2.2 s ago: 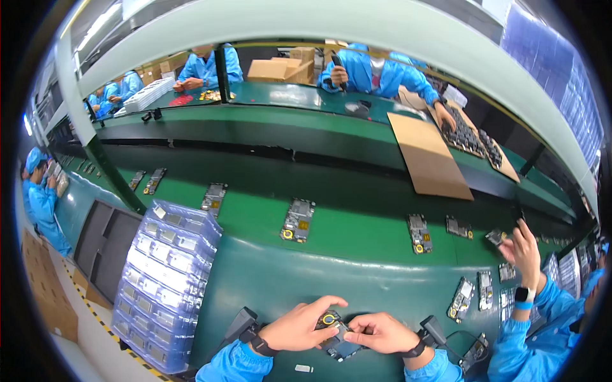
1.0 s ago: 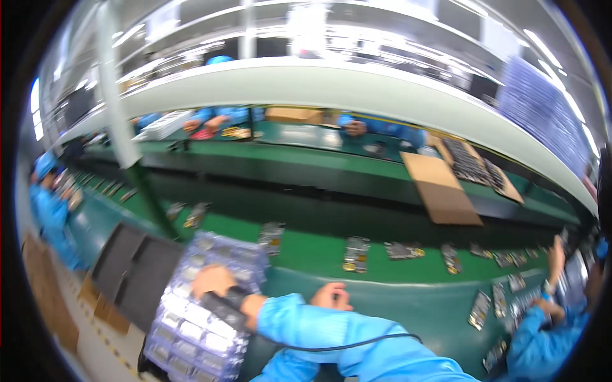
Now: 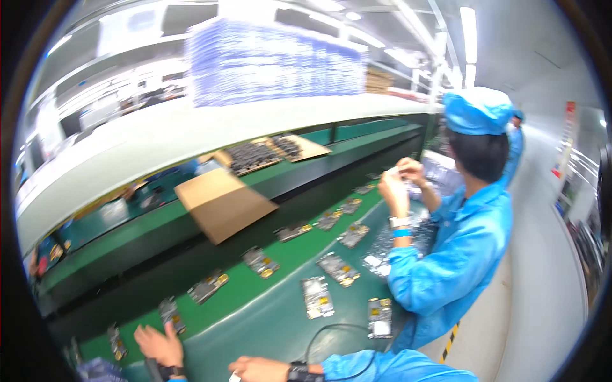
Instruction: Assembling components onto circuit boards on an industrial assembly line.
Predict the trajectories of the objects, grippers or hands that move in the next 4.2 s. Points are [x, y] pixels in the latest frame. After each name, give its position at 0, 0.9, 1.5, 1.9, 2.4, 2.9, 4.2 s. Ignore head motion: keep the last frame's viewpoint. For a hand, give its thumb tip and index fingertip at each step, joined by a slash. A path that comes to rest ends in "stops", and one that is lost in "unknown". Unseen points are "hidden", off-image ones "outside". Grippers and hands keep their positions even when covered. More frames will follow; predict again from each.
circuit board with yellow ring: [171, 314] [161, 345] [246, 379] [242, 379] stops
left hand: [167, 328]/[147, 329] [155, 351]/[145, 344] outside/[232, 370] outside/[231, 371] outside/[231, 371] outside/[231, 372] outside/[236, 379]
right hand: outside [238, 373]/[234, 365] outside/[244, 377] outside/[243, 377] outside/[245, 378] outside/[245, 379] [256, 381]/[241, 373]

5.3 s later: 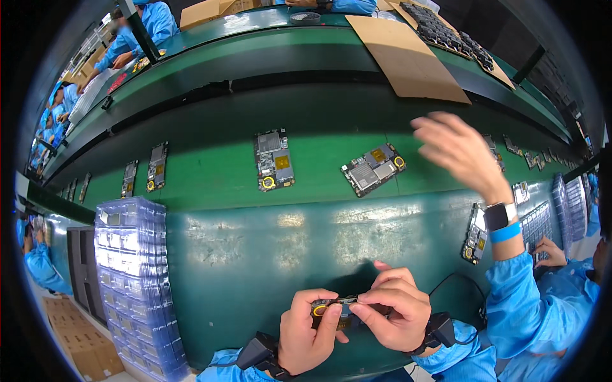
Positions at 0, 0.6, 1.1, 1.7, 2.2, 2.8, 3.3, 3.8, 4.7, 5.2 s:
circuit board with yellow ring: [344, 309] [344, 302] [315, 291] [287, 271] [328, 247] [318, 142] stops
small metal shield cover: [346, 305] [344, 301] [324, 295] [301, 283] [332, 248] hidden hidden hidden hidden hidden
small metal shield cover: hidden hidden hidden hidden hidden hidden hidden hidden [328, 259] [347, 252]
left hand: [337, 307]/[330, 294] [331, 306]/[323, 297] [323, 298]/[320, 282] [304, 292]/[290, 241] [277, 244]/[270, 221] [281, 210]/[261, 194] [305, 186]/[286, 177] [282, 193]/[280, 184] [323, 257]/[324, 253] [255, 173]/[230, 172]
right hand: [354, 308]/[360, 298] [351, 305]/[354, 288] [334, 299]/[334, 286] [321, 309]/[325, 297] [340, 260]/[342, 266] [270, 194]/[269, 186] [122, 258]/[125, 249] [137, 230]/[142, 221] [336, 272]/[335, 258] [350, 265]/[346, 255]

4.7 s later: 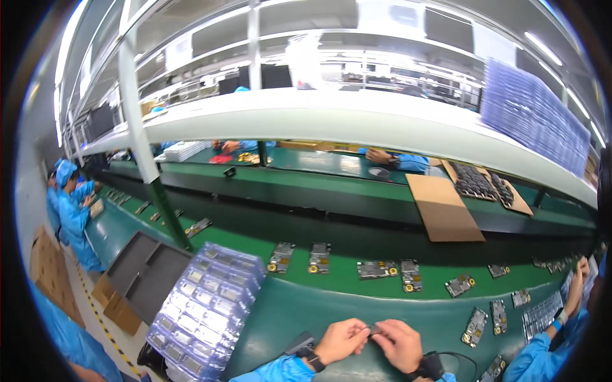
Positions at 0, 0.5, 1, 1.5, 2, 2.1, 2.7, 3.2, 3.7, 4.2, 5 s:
circuit board with yellow ring: [319, 258] [319, 258] [340, 294] [380, 356] [379, 358] [378, 359] [378, 360] [378, 358] [375, 358] [370, 357] [364, 372]
small metal shield cover: [372, 330] [382, 333] [396, 325] [383, 354] [382, 355] [382, 356] [381, 358] [380, 356] [378, 355] [373, 353] [367, 365]
left hand: [368, 331]/[368, 331] [338, 276]/[323, 270] [329, 296]/[325, 286] [369, 354]/[379, 342] [370, 358]/[377, 343] [370, 359]/[377, 344] [369, 357]/[377, 343] [372, 355]/[376, 345] [372, 353]/[372, 345] [369, 354]/[368, 345] [365, 367]/[368, 353]
right hand: [376, 337]/[378, 327] [383, 341]/[382, 335] [398, 336]/[401, 327] [391, 363]/[389, 354] [390, 362]/[387, 354] [387, 366]/[386, 356] [387, 367]/[386, 358] [387, 366]/[384, 359] [391, 363]/[382, 355] [381, 360]/[379, 351] [373, 369]/[377, 365]

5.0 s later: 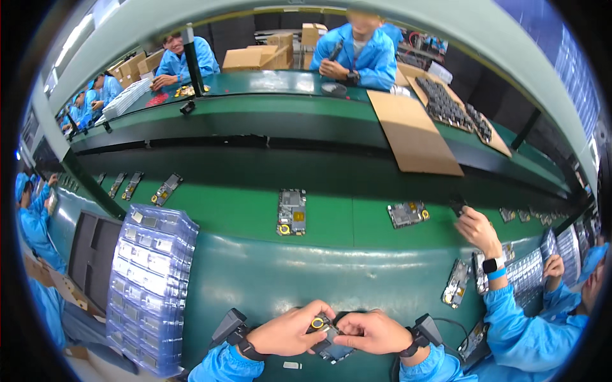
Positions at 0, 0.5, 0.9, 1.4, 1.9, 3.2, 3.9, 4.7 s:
circuit board with yellow ring: [330, 339] [366, 200] stops
circuit board with yellow ring: [292, 212] [292, 212] [292, 212] [292, 212] [292, 212] [339, 325] [332, 320] [329, 321]
small metal shield cover: hidden hidden hidden hidden [311, 301] [350, 329] [346, 326] [339, 330]
left hand: [329, 337]/[331, 316] [302, 261]/[291, 245] [314, 250]/[306, 239] [320, 254]/[314, 241] [296, 258]/[284, 237] [328, 317]/[345, 312] [326, 323]/[344, 315] [330, 328]/[332, 323]
right hand: [339, 337]/[343, 330] [351, 247]/[349, 247] [150, 319]/[145, 309] [146, 317]/[146, 311] [314, 309]/[312, 300] [356, 338]/[355, 329] [355, 336]/[351, 328] [352, 337]/[344, 332]

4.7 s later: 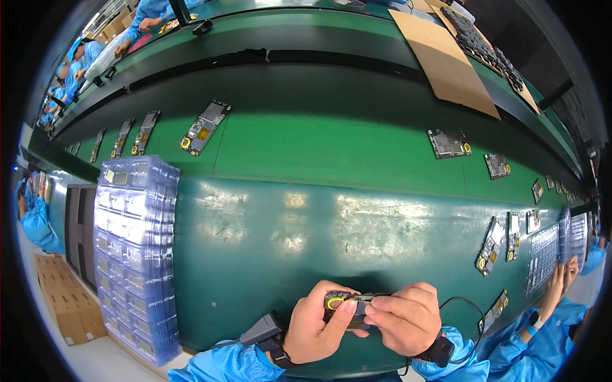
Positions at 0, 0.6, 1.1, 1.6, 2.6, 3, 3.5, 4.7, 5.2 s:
circuit board with yellow ring: [356, 308] [356, 314] [357, 317] [353, 313] [394, 264] [496, 158] stops
small metal shield cover: [362, 306] [361, 310] [360, 315] [359, 309] [393, 235] hidden hidden hidden hidden
left hand: [351, 304]/[353, 294] [352, 310]/[353, 298] [352, 315]/[354, 304] [350, 308]/[350, 299] [332, 262]/[299, 220] [324, 246]/[297, 213] [358, 221]/[332, 187] [334, 223]/[307, 193] [305, 205]/[299, 182]
right hand: [377, 313]/[369, 310] [375, 319]/[368, 317] [372, 324]/[367, 326] [369, 319]/[367, 313] [396, 247]/[399, 247] [369, 219]/[361, 214] [133, 289]/[130, 280] [112, 266]/[112, 264] [207, 246]/[204, 224]

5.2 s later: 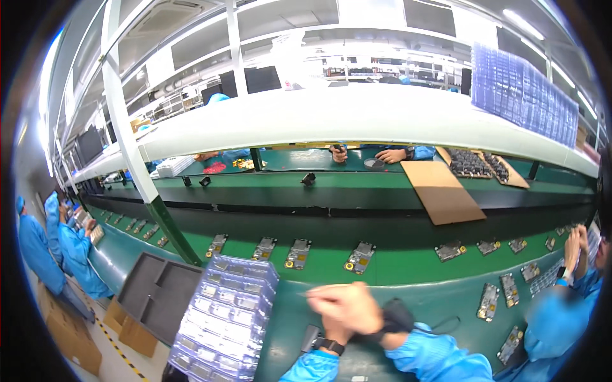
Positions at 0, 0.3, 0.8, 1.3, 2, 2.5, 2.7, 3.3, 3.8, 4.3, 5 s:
circuit board with yellow ring: [360, 257] [360, 257] [384, 302] [397, 317] [396, 322] [396, 324] [394, 325] [398, 328] [392, 345] [450, 248] [450, 248]
small metal shield cover: [304, 294] [395, 330] [405, 323] [397, 339] [398, 339] [397, 341] [394, 341] [395, 340] hidden hidden hidden
left hand: [355, 301]/[351, 289] [356, 269]/[341, 261] [359, 310]/[354, 300] [385, 343]/[384, 330] [388, 345]/[386, 331] [390, 346]/[384, 333] [388, 343]/[380, 334] [388, 340]/[382, 331] [383, 347]/[383, 339] [370, 316]/[367, 310] [395, 306]/[391, 302]
right hand: [316, 302]/[312, 295] [404, 332]/[403, 329] [410, 332]/[412, 321] [404, 348]/[404, 339] [403, 348]/[405, 337] [403, 348]/[404, 338] [400, 348]/[401, 338] [404, 339]/[404, 327] [393, 354]/[402, 353] [437, 269]/[433, 269] [232, 344]/[228, 339]

